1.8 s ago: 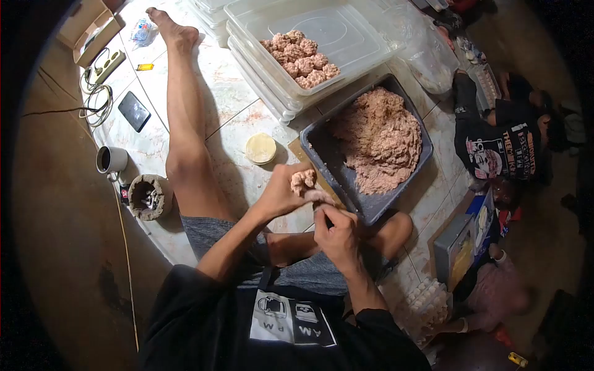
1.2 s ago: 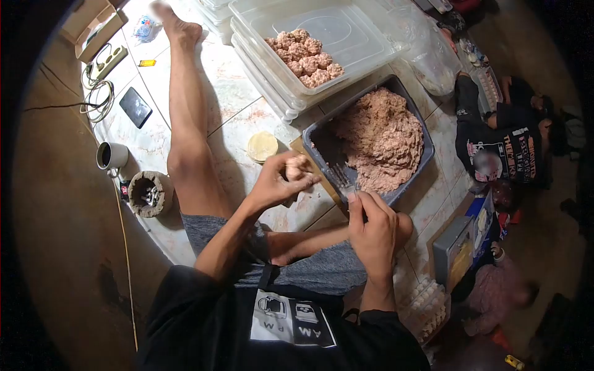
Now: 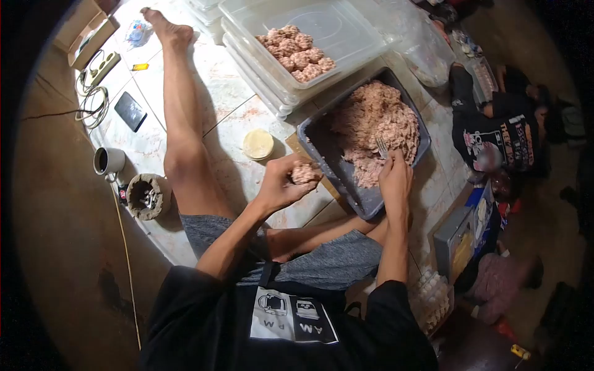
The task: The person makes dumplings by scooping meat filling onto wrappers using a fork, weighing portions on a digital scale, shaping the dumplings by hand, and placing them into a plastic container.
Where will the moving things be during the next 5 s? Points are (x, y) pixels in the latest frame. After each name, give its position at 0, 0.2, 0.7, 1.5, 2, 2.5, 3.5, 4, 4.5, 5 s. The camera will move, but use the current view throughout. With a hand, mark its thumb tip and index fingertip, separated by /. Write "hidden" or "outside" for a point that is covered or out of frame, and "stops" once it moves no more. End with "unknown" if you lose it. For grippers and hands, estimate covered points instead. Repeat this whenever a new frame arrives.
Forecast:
blue-handled fork: (384, 153) (400, 184) (367, 194) (361, 169) (375, 186) stops
open-topped meat dumpling: (303, 173) (282, 162) (302, 172) (269, 160) (255, 158) (291, 170) (279, 166) (273, 164) (287, 183) (288, 177)
open-topped meat dumpling: hidden hidden hidden (290, 174) (314, 112) (335, 59) stops
left hand: (318, 177)/(308, 164) (311, 167)/(297, 163) (320, 186)/(315, 173) (294, 145)/(271, 160) (276, 146)/(265, 154) (297, 174)/(296, 162) (267, 145)/(260, 134) (262, 145)/(257, 136) (266, 146)/(261, 134) (268, 152)/(263, 140)
right hand: (390, 159)/(392, 155) (394, 180)/(396, 179) (360, 184)/(364, 185) (359, 168)/(364, 155) (288, 170)/(286, 159) (316, 30)/(340, 54) (288, 180)/(285, 165) (273, 166)/(280, 156) (286, 187)/(285, 173) (291, 190)/(297, 166)

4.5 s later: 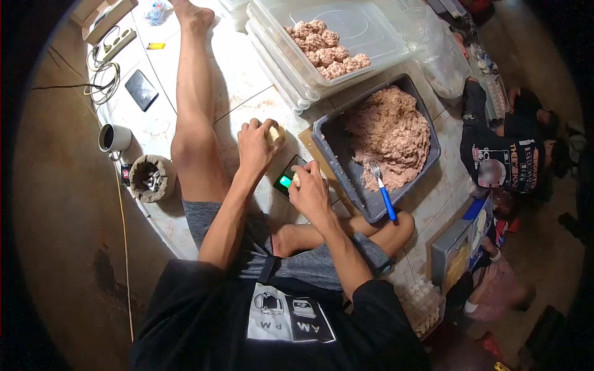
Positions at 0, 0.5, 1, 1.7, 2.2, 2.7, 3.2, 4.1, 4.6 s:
blue-handled fork: (383, 192) (383, 192) (383, 192) (383, 192) (383, 192) (386, 186) (386, 185) (385, 182) (336, 173)
open-topped meat dumpling: (297, 178) (298, 173) (298, 173) (356, 36) (350, 48) stops
round wrapper with meat filling: hidden hidden (263, 120) (280, 135) (282, 142) (296, 148) (301, 143) (292, 148) (299, 151)
left hand: (279, 139)/(275, 126) (280, 145)/(277, 133) (252, 112)/(255, 111) (277, 122)/(287, 127) (280, 126)/(290, 130) (302, 138)/(305, 127) (317, 139)/(314, 122) (288, 130)/(301, 127) (313, 152)/(309, 147)
right hand: (295, 182)/(296, 168) (300, 186)/(309, 163) (303, 193)/(309, 176) (340, 15)/(357, 40) (381, 39)/(394, 31) (392, 197)/(391, 198) (375, 184)/(374, 183) (385, 185)/(383, 185) (347, 186)/(346, 193)

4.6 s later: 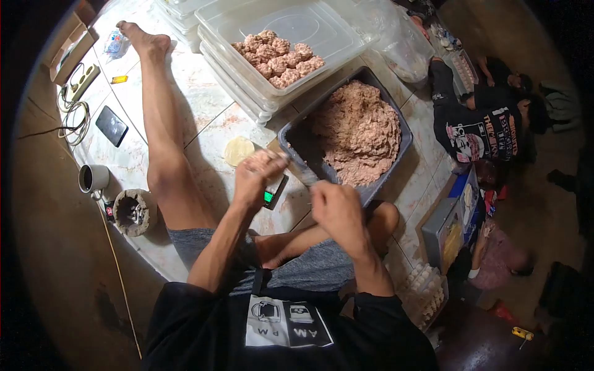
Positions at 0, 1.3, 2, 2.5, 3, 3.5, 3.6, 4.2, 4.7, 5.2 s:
blue-handled fork: (306, 178) (273, 174) (287, 172) (276, 178) (294, 175) (339, 169) (320, 159) (303, 182) (310, 185) (314, 195)
round wrapper with meat filling: (267, 163) (261, 165) (267, 165) (267, 167) (277, 168) (300, 199) (291, 191) (271, 169) (275, 174) (283, 176)
left hand: (280, 162)/(277, 157) (226, 142)/(268, 142) (233, 144)/(267, 146) (234, 145)/(269, 146) (249, 146)/(282, 151) (277, 172)/(302, 183) (298, 197)/(300, 183) (298, 177)/(281, 168) (303, 182)/(282, 156) (314, 189)/(293, 173)
right hand: (319, 190)/(319, 196) (287, 183)/(287, 177) (293, 184)/(293, 182) (285, 187)/(285, 185) (300, 189)/(299, 184) (322, 181)/(321, 183) (310, 172)/(312, 174) (319, 189)/(315, 185) (324, 198)/(322, 195) (320, 200)/(320, 201)

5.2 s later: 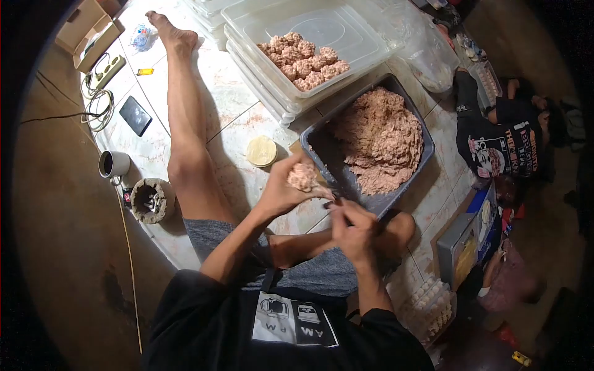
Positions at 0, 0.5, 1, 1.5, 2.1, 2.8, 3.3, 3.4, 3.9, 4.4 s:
blue-handled fork: (331, 198) (322, 196) (329, 193) (315, 197) (365, 178) (361, 182) hidden hidden hidden hidden
round wrapper with meat filling: (302, 177) (305, 177) (304, 183) (306, 184) (266, 148) (274, 163) (293, 179) stops
left hand: (331, 193)/(312, 175) (326, 195)/(312, 180) (308, 191)/(303, 184) (315, 176)/(310, 166) (291, 151)/(286, 152) (298, 166)/(286, 162) (293, 188)/(297, 172) (296, 187)/(296, 168) (274, 153)/(271, 145) (231, 126)/(246, 127)
right hand: (337, 204)/(336, 205) (329, 206)/(330, 205) (334, 200)/(339, 208) (332, 204)/(335, 210) (371, 185)/(369, 196) (369, 190)/(367, 180) (365, 179)/(364, 179) (363, 176)/(361, 178) (358, 180)/(358, 180) (377, 195)/(378, 192)

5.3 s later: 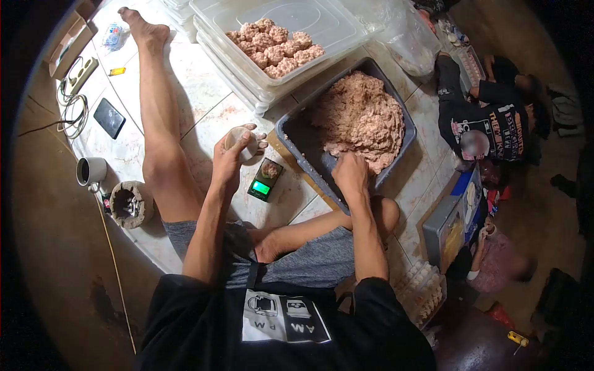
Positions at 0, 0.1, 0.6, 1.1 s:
blue-handled fork: hidden hidden (295, 180) (308, 179)
round dumpling wrapper: (243, 144) (251, 145) (271, 156) (254, 150)
left hand: (249, 132)/(254, 128) (257, 134)/(262, 131) (266, 155)/(288, 136) (237, 130)/(255, 134)
right hand: (340, 162)/(343, 162) (337, 158)/(339, 159) (292, 178)/(289, 166) (308, 181)/(310, 176)

